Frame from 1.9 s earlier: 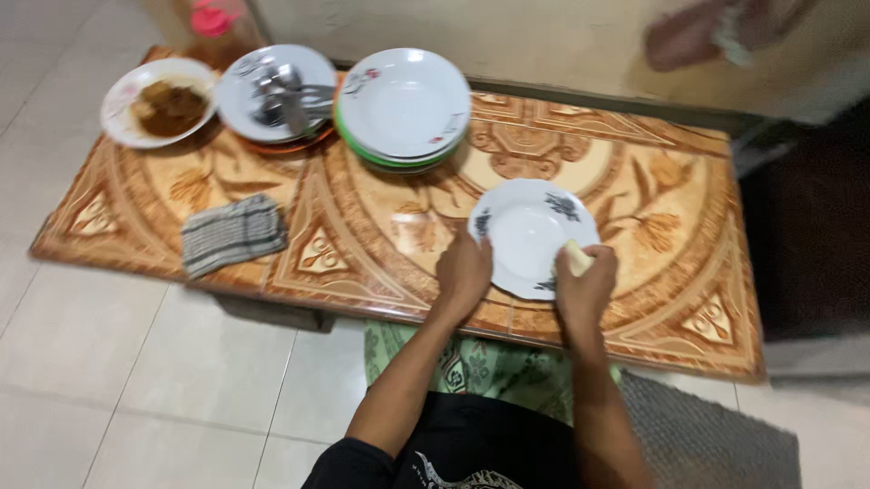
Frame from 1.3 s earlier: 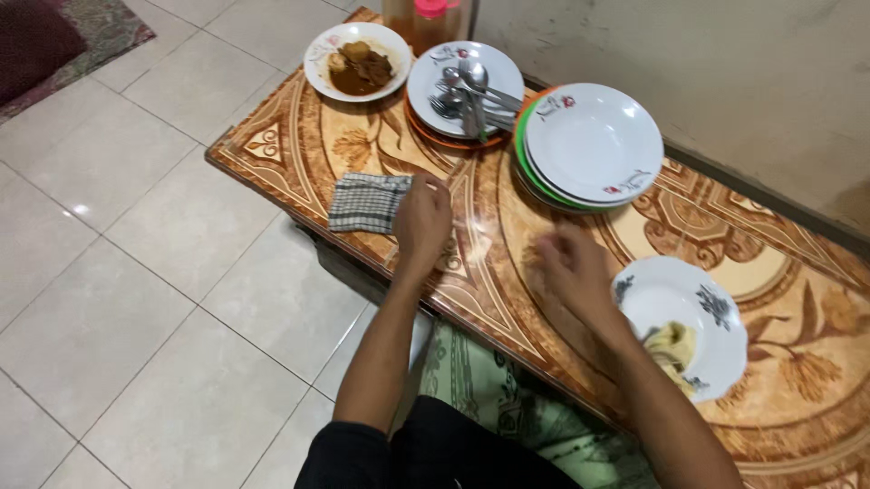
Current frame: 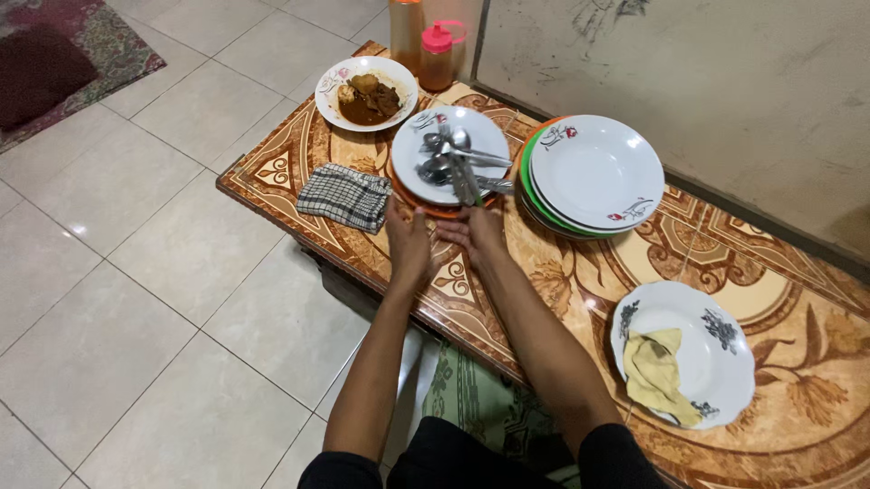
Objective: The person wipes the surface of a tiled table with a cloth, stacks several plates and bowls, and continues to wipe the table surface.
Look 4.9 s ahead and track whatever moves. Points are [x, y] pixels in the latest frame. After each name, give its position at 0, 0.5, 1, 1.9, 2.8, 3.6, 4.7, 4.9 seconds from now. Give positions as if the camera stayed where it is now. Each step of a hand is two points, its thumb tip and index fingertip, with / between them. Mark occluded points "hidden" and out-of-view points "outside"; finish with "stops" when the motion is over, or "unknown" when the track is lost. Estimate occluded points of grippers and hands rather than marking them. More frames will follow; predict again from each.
white plate with dark floral pattern: [682, 355] [682, 355] [682, 355] [697, 371] [716, 386] [724, 421] [691, 395] [687, 393]
yellow cloth: [657, 372] [657, 372] [657, 372] [663, 382] [683, 402] [704, 376] [654, 379] [654, 379]
stack of plates with cutlery on top: [450, 159] [450, 233] [493, 262] stops
left hand: [420, 210]/[392, 197] [429, 275]/[396, 248] [469, 306]/[436, 277] [651, 346]/[640, 337] [656, 358]/[653, 338] [661, 378]/[659, 358] [634, 355]/[624, 351] [624, 354]/[610, 350]
right hand: [465, 213]/[457, 208] [475, 294]/[464, 288] [513, 328]/[498, 321] [667, 388]/[696, 374] [696, 410]/[719, 387] [722, 377]/[737, 364] [665, 402]/[679, 385] [661, 402]/[678, 386]

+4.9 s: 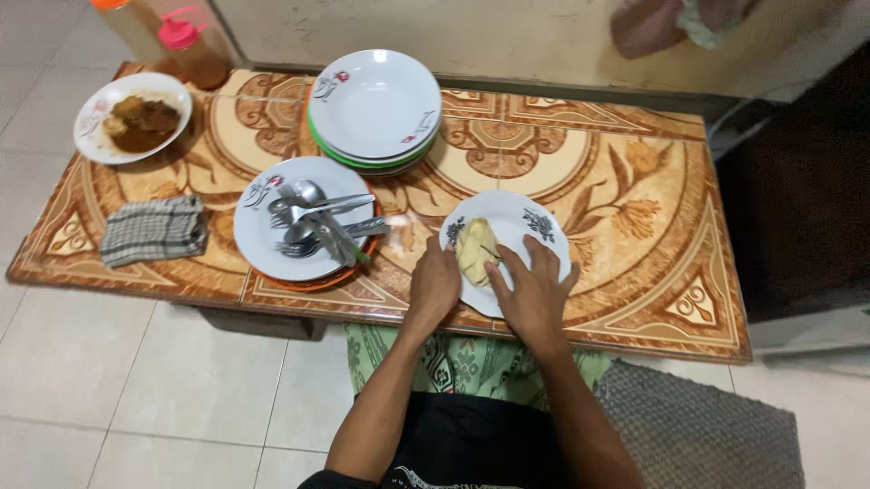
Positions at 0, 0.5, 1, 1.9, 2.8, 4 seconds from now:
white bowl of curry: [132, 117] [132, 117] [132, 117] [132, 129] [211, 102] [529, 139]
left hand: [448, 245]/[444, 248] [420, 271]/[404, 269] [182, 259]/[197, 266] [125, 171]/[129, 176] [184, 152]/[188, 155] [490, 172]/[485, 170]
right hand: [488, 269]/[501, 249] [461, 257]/[472, 237] [199, 266]/[200, 257] [197, 133]/[195, 144] [290, 115]/[286, 125] [570, 175]/[561, 175]

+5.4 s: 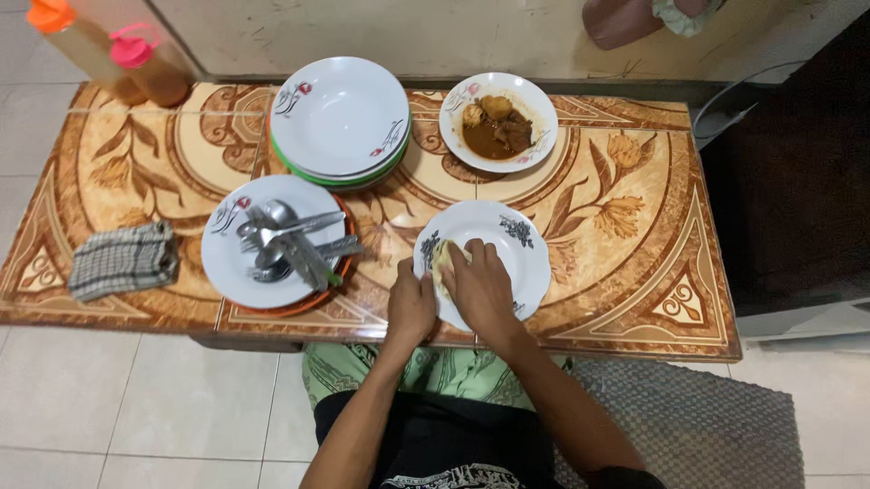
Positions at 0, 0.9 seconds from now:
yellow cloth: [444, 265] [481, 277]
right hand: [443, 270]/[450, 242] [492, 293]/[482, 268]

